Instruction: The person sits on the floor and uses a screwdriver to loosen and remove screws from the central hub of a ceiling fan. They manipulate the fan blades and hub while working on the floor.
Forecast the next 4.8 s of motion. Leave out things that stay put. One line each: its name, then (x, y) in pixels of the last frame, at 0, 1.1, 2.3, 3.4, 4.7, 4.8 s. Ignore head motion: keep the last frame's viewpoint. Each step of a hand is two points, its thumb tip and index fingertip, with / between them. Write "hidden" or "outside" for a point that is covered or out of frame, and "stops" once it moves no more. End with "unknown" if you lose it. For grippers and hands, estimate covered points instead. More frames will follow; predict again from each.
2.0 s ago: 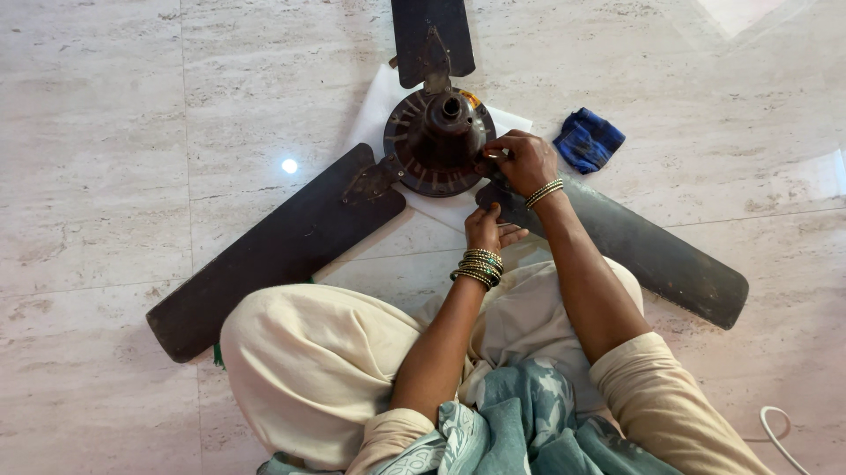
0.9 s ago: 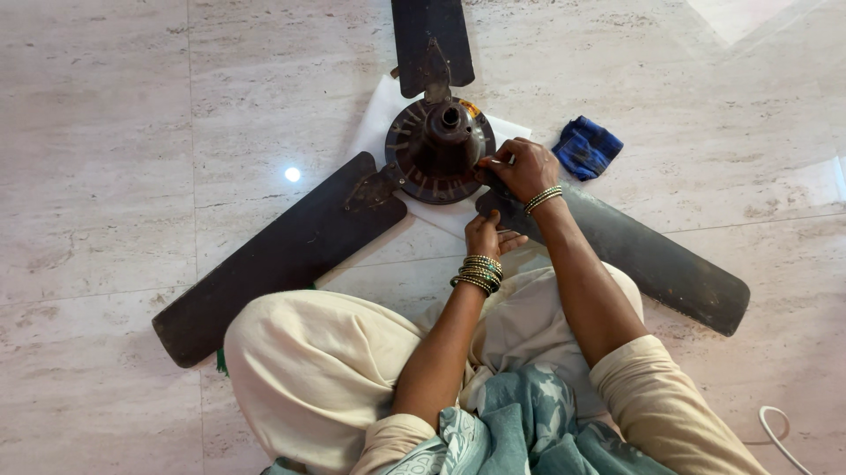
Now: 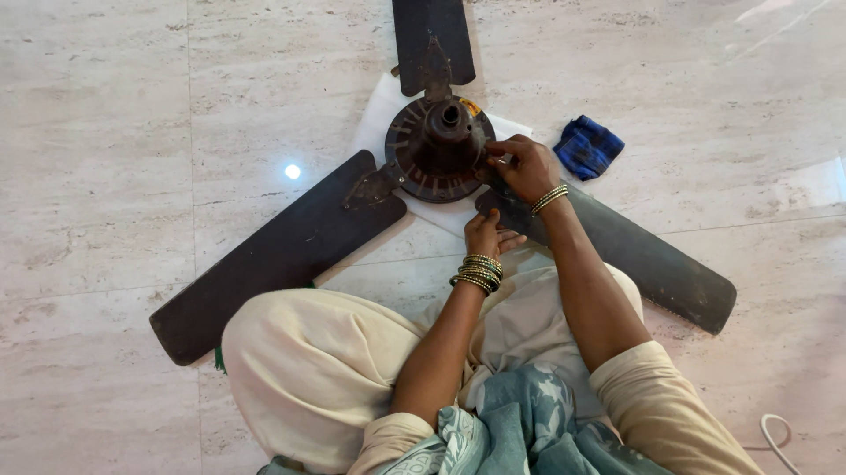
green-handled screwdriver: (508, 161) (510, 163) (552, 216) (534, 176) (514, 152) (512, 149)
left hand: (497, 208)/(501, 215) (493, 212)/(497, 213) (489, 215)/(491, 217) (438, 195)/(435, 193) stops
right hand: (488, 159)/(492, 150) (492, 163)/(491, 154) (552, 192)/(545, 181) (528, 182)/(537, 168) (524, 154)/(512, 148) (527, 152)/(512, 148)

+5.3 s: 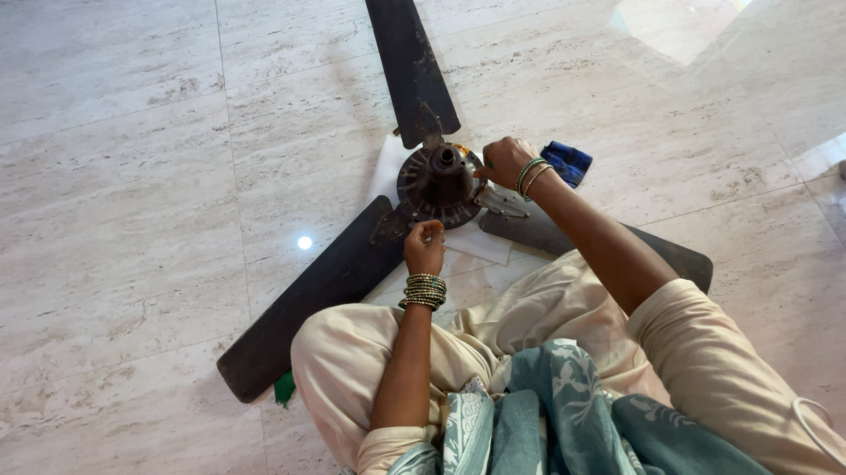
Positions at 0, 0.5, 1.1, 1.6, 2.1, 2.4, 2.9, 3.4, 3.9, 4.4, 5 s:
green-handled screwdriver: (486, 173) (500, 169) (504, 167) (501, 168) (497, 167) (492, 169) (495, 173) (496, 182) (488, 180) (489, 178) (496, 173)
right hand: (476, 175)/(489, 166) (502, 172)/(497, 164) (498, 173)/(502, 165) (495, 173)/(497, 165) (492, 174)/(495, 167) (477, 169)/(497, 169) (484, 176)/(492, 174) (489, 176)/(494, 174) (488, 182)/(496, 175) (480, 174)/(501, 175) (487, 178)/(497, 170)

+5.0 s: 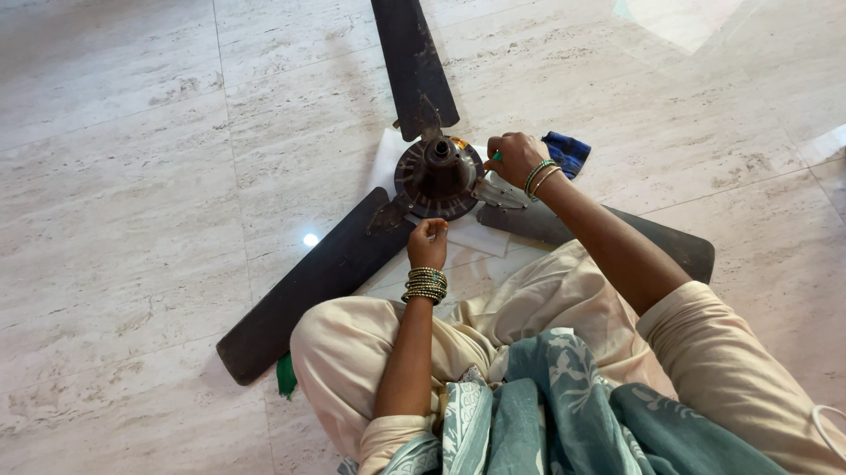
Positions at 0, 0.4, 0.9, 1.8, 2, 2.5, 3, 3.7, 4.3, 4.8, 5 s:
green-handled screwdriver: (493, 161) (493, 163) (482, 164) (473, 174) (477, 172) (486, 168) (482, 164) (477, 172) (485, 169) (516, 156) (506, 171)
left hand: (444, 223)/(444, 225) (444, 224)/(444, 226) (447, 223)/(444, 224) (475, 189)/(466, 178) (474, 151)/(468, 151) (483, 157)/(481, 156) (486, 162)/(479, 149) (476, 173)/(474, 162) (485, 180)/(482, 171) (473, 226)/(465, 224) (482, 230)/(474, 226)
right hand: (484, 167)/(493, 158) (483, 168)/(494, 160) (475, 168)/(476, 164) (457, 173)/(486, 172) (469, 167)/(483, 167) (481, 171)/(481, 157) (483, 166)/(475, 143) (474, 174)/(481, 170) (481, 173)/(491, 171) (521, 160)/(527, 150) (517, 170)/(508, 164)

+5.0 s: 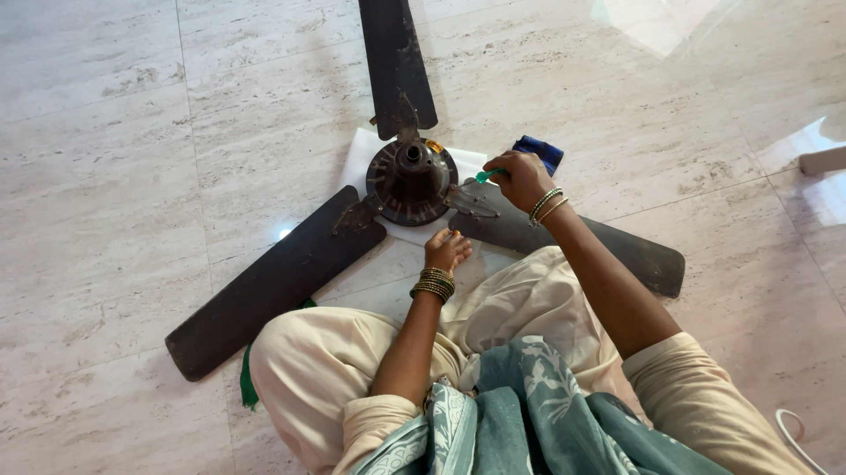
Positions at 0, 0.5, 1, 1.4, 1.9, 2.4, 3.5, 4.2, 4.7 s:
green-handled screwdriver: (484, 175) (469, 178) (462, 176) (461, 174) (468, 194) (476, 173) (464, 176) (463, 171) (537, 168)
right hand: (495, 175)/(486, 169) (482, 177)/(469, 176) (466, 174)/(462, 171) (453, 159)/(474, 168) (462, 178)/(478, 188) (488, 171)/(477, 168) (467, 171)/(472, 171) (460, 158)/(476, 163) (548, 177)/(529, 170)

